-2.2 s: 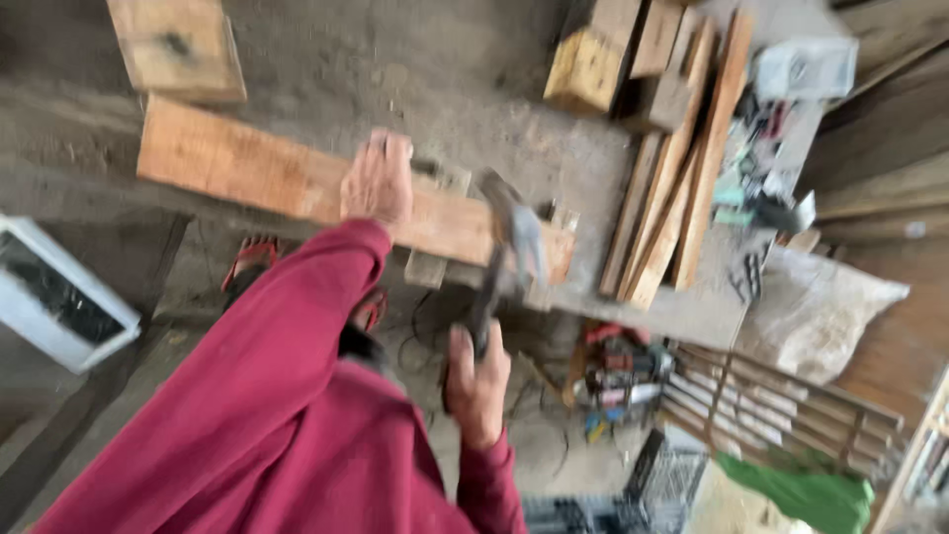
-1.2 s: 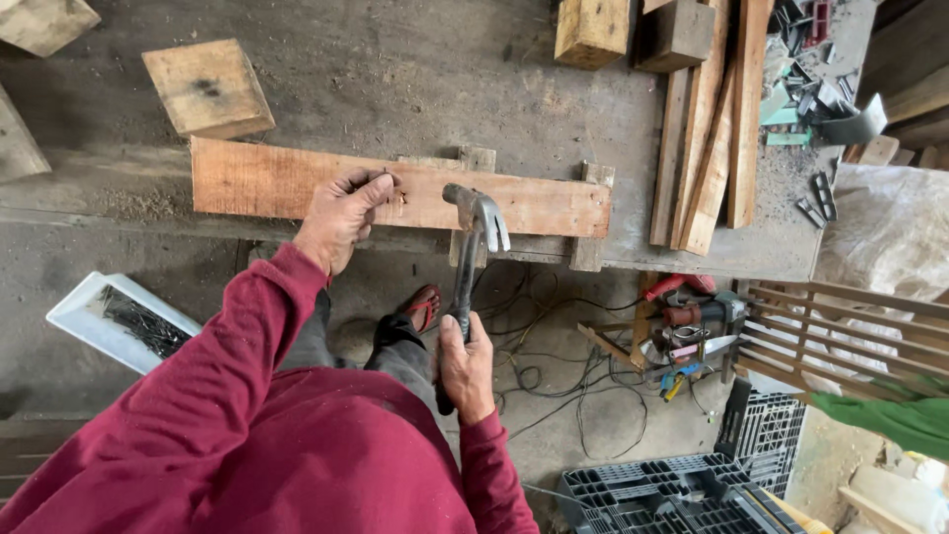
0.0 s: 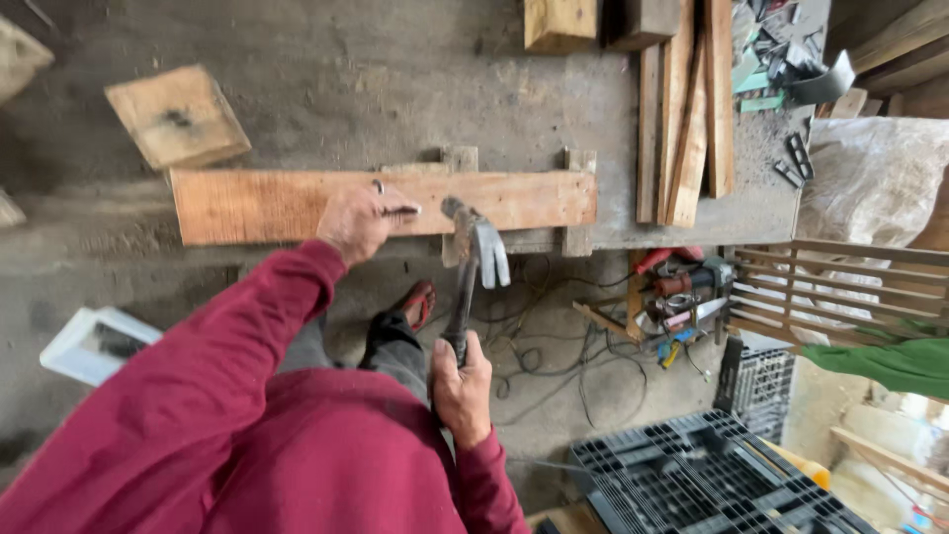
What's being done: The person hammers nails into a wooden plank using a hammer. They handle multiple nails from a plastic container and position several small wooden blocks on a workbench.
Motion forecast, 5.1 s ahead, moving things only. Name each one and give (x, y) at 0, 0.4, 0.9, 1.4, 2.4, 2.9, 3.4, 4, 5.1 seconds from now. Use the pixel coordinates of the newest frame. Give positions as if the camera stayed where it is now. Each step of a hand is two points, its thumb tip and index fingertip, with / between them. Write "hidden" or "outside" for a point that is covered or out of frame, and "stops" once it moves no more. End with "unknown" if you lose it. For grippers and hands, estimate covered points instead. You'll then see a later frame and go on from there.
claw hammer with black grip: (464, 289) (492, 303) (654, 374) (660, 439) (439, 270) (393, 240) (330, 266) (353, 291) (382, 110)
square wooden block with dark stain: (178, 117) (178, 117) (178, 117) (178, 117) (178, 117) (178, 117) (183, 122) (136, 164) (169, 192)
small bunch of dark nails: (378, 187) (349, 165) (345, 152) (338, 147) (340, 145) hidden hidden hidden hidden
left hand: (411, 215)/(414, 206) (382, 181)/(386, 171) (374, 157)/(348, 192) (369, 153)/(350, 185) (372, 155)/(357, 180) (125, 161)/(39, 114) (176, 180)/(117, 80) (126, 216)/(68, 121) (154, 241)/(139, 158)
right hand: (441, 340)/(443, 350) (455, 362)/(453, 366) (511, 364)/(500, 355) (567, 415)/(549, 380) (428, 316)/(432, 330) (415, 287)/(428, 275) (360, 300)/(379, 278) (361, 358)/(381, 331) (264, 186)/(265, 148)

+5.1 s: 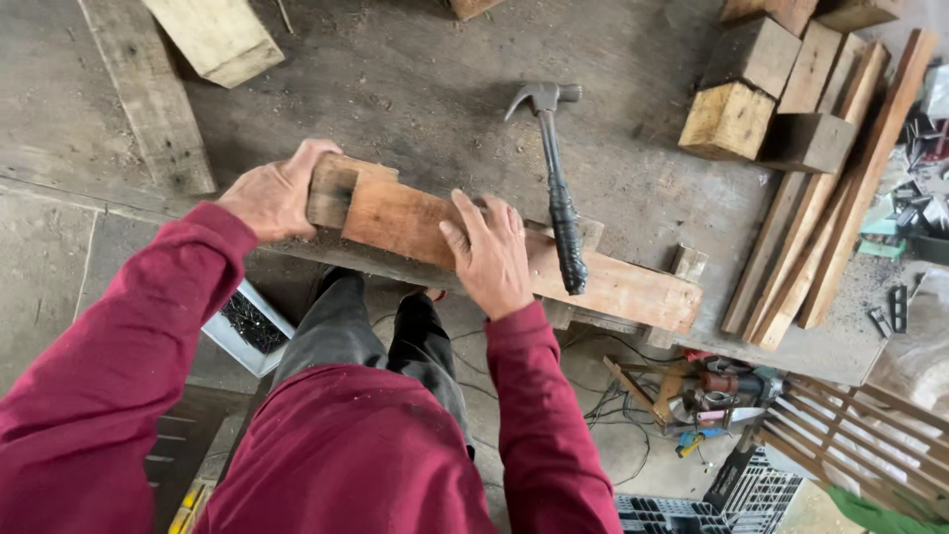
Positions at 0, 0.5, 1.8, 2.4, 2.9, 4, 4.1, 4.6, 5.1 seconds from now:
square wooden block with dark stain: (341, 188) (350, 207) (360, 207) hidden hidden hidden hidden hidden hidden
small bunch of dark nails: hidden hidden hidden hidden hidden hidden (321, 249) (372, 307) (398, 298)
left hand: (318, 230)/(332, 156) (344, 249)/(348, 153) (374, 250)/(353, 160) (362, 236)/(378, 167) (363, 229)/(351, 210) (352, 225)/(342, 217) (316, 218)/(326, 226) (356, 277)/(372, 268) (381, 270)/(378, 277)
right hand: (444, 229)/(457, 195) (453, 246)/(454, 216) (395, 252)/(432, 186) (399, 250)/(434, 190) (391, 252)/(427, 194) (392, 251)/(437, 186) (403, 261)/(432, 218) (539, 224)/(565, 191) (548, 207)/(567, 207)

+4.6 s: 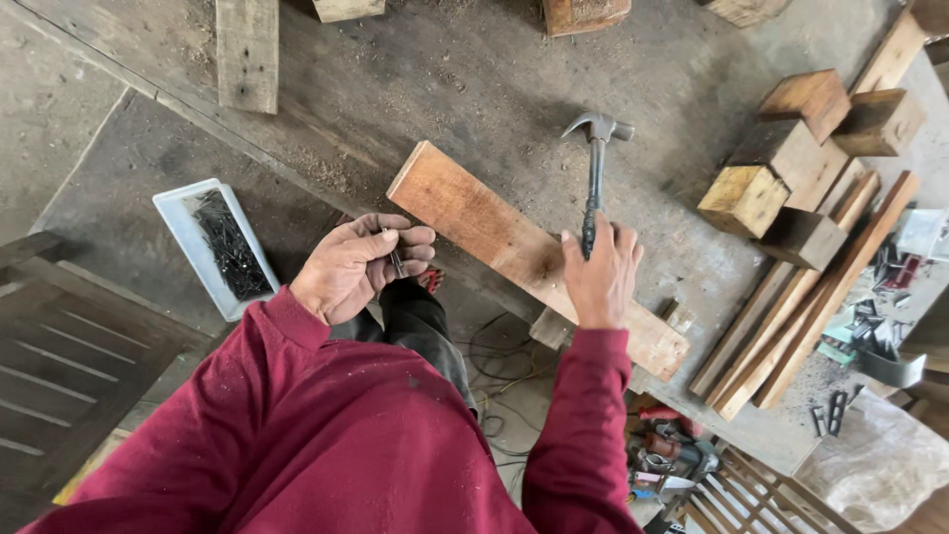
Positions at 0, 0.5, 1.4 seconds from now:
claw hammer with black grip: (595, 193) (596, 196) (489, 299)
small bunch of dark nails: (394, 260) (422, 259) (429, 169)
left hand: (389, 227)/(406, 222) (415, 227)/(409, 233) (479, 203)/(480, 190)
right hand: (568, 233)/(599, 210) (578, 222)/(592, 229) (451, 350)/(454, 351)

